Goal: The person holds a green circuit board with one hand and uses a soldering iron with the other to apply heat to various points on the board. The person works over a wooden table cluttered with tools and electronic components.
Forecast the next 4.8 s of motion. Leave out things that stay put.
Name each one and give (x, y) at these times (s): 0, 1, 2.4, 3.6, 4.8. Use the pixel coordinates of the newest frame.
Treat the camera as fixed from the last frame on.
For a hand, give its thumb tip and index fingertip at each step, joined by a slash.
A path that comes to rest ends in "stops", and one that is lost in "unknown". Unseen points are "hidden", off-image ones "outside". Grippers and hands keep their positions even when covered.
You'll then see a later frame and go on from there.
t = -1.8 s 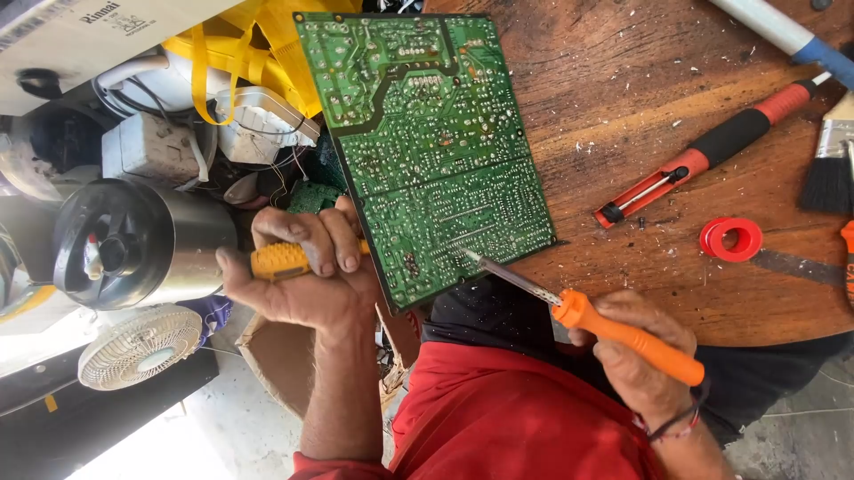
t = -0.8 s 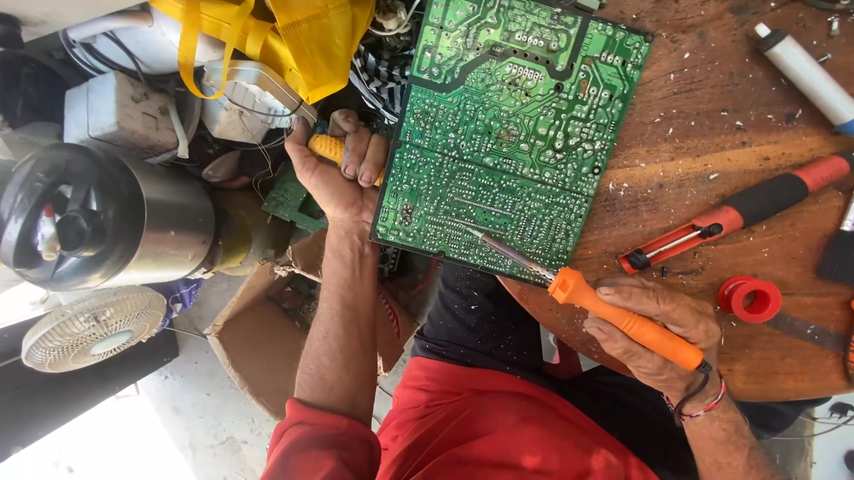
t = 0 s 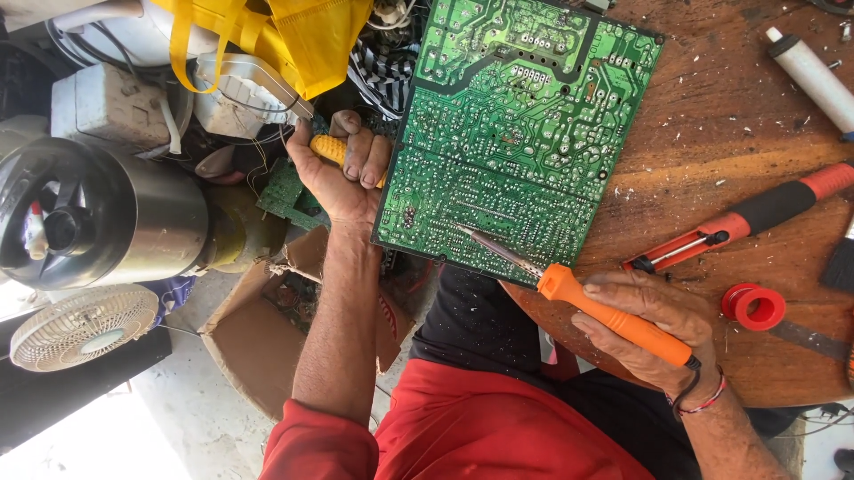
orange soldering iron: (574, 292) (581, 290) (585, 281) (590, 282) (594, 302)
left hand: (299, 125)/(351, 131) (295, 124)/(350, 130) (291, 125)/(347, 131) (287, 122)/(347, 132) (281, 136)/(348, 140)
right hand: (580, 318)/(586, 301) (585, 319)/(599, 288) (594, 302)/(611, 278) (598, 304)/(611, 277) (601, 307)/(615, 296)

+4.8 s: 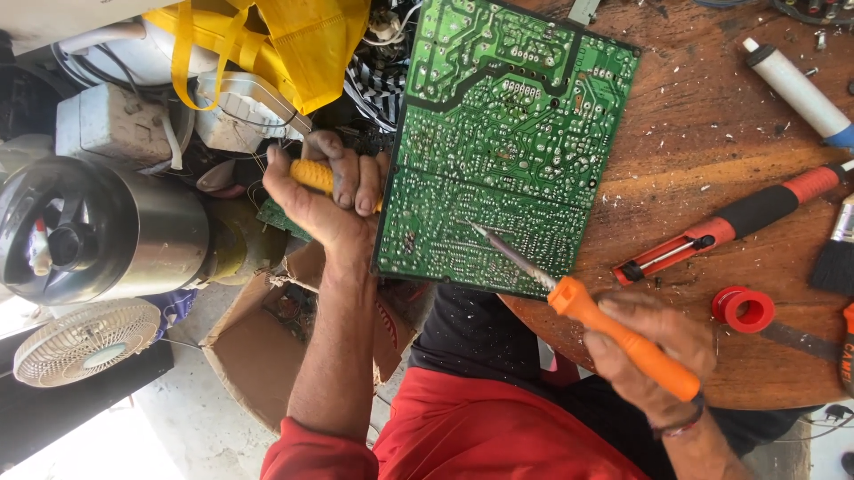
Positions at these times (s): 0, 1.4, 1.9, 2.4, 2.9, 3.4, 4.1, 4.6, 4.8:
green circuit board: (503, 149) (511, 230) (516, 230) (522, 236) (532, 241) stops
orange soldering iron: (584, 308) (594, 422) (597, 422) (600, 421) (603, 428) (608, 451) (619, 456) stops
yellow-handled screwdriver: (318, 176) (371, 357) (377, 359) (387, 364) (396, 370) stops
left hand: (275, 153)/(339, 155) (320, 369)/(375, 331) (327, 371)/(379, 332) (345, 376)/(387, 337) (354, 382)/(394, 343) stops
right hand: (592, 313)/(604, 302) (603, 451)/(622, 428) (604, 453)/(624, 427) (608, 454)/(627, 433) (607, 460)/(629, 435) outside/(633, 458) outside/(645, 464) stops

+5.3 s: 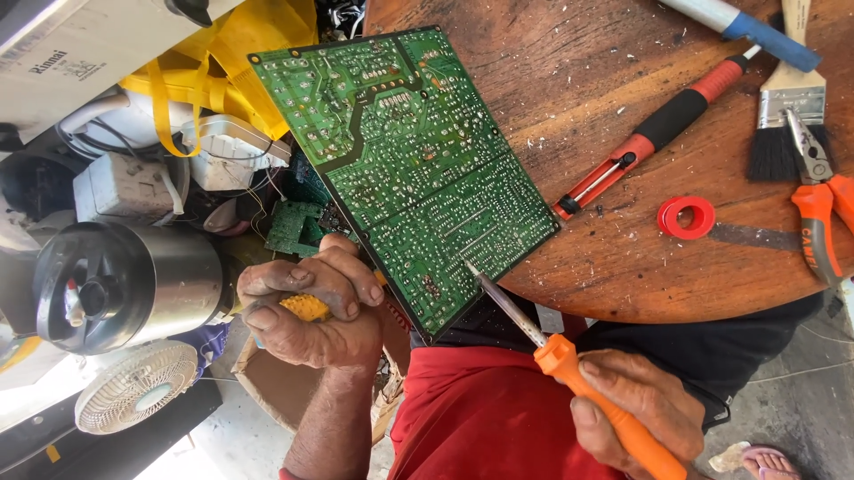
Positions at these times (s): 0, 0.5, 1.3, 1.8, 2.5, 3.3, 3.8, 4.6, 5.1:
orange soldering iron: (568, 368) (568, 365) (564, 360) (564, 363) (567, 362) (565, 368) (566, 365) (558, 349) (553, 343)
right hand: (584, 395)/(591, 366) (584, 389)/(592, 363) (575, 386)/(585, 360) (576, 391)/(587, 363) (577, 391)/(590, 365) (577, 398)/(587, 370) (577, 391)/(584, 366) (564, 376)/(580, 346) (557, 371)/(571, 342)

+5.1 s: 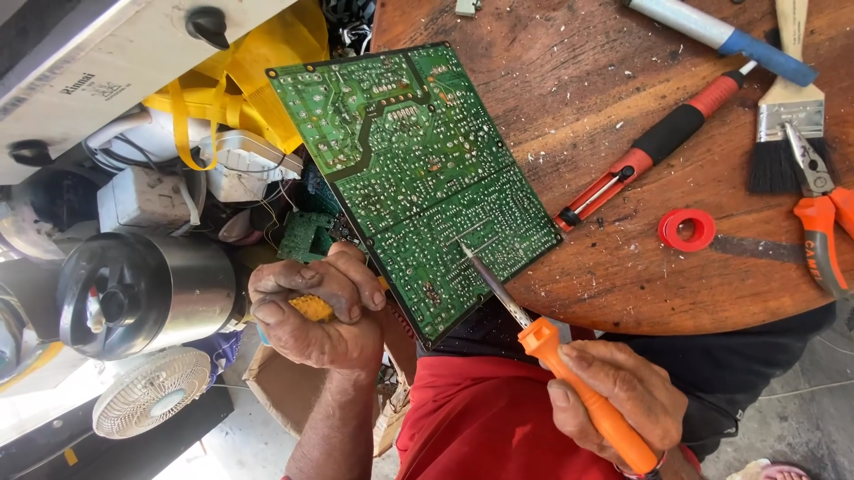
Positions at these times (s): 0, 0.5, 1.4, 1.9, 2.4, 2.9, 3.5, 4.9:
orange soldering iron: (552, 353) (560, 351) (557, 356) (555, 364) (576, 379) (564, 373) stops
right hand: (556, 381)/(570, 352) (565, 374)/(577, 347) (562, 382)/(576, 353) (559, 389)/(570, 359) (588, 411)/(599, 379) (572, 403)/(583, 377) stops

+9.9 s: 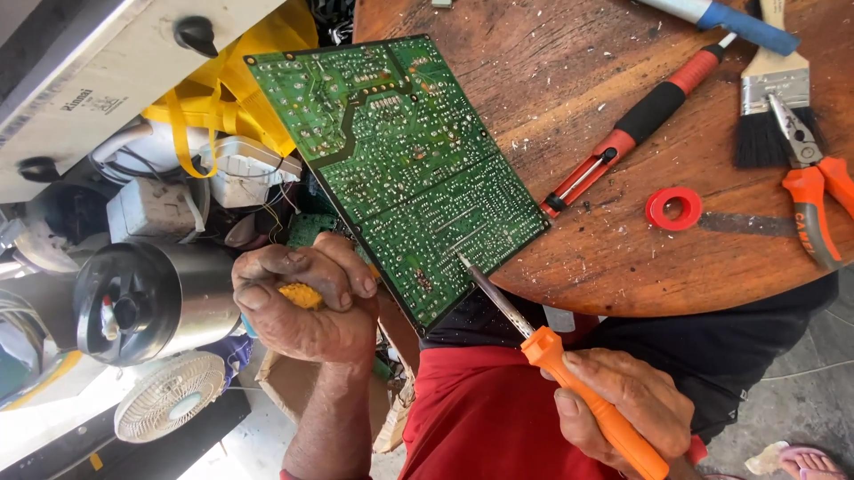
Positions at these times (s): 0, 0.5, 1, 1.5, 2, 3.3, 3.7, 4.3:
green circuit board: (400, 175) (404, 177) (407, 175) (367, 190) (394, 184) (443, 207) (442, 192) (434, 182)
orange soldering iron: (555, 360) (556, 361) (559, 359) (605, 245) (609, 215) (646, 360) (624, 350) (611, 356)
yellow-handled screwdriver: (302, 295) (304, 297) (308, 292) (317, 288) (381, 275) (350, 331) (337, 337) (336, 328)
left hand: (248, 294)/(297, 268) (251, 300)/(298, 268) (252, 293)/(302, 264) (345, 260)/(368, 220) (391, 330)/(453, 209) (283, 365)/(366, 289) (286, 344)/(357, 317) (287, 334)/(353, 311)
right hand: (566, 387)/(575, 358) (566, 388)/(578, 361) (568, 389)/(578, 357) (528, 312)/(600, 290) (560, 261)/(604, 251) (664, 416)/(665, 359) (634, 395)/(645, 352) (626, 388)/(692, 363)

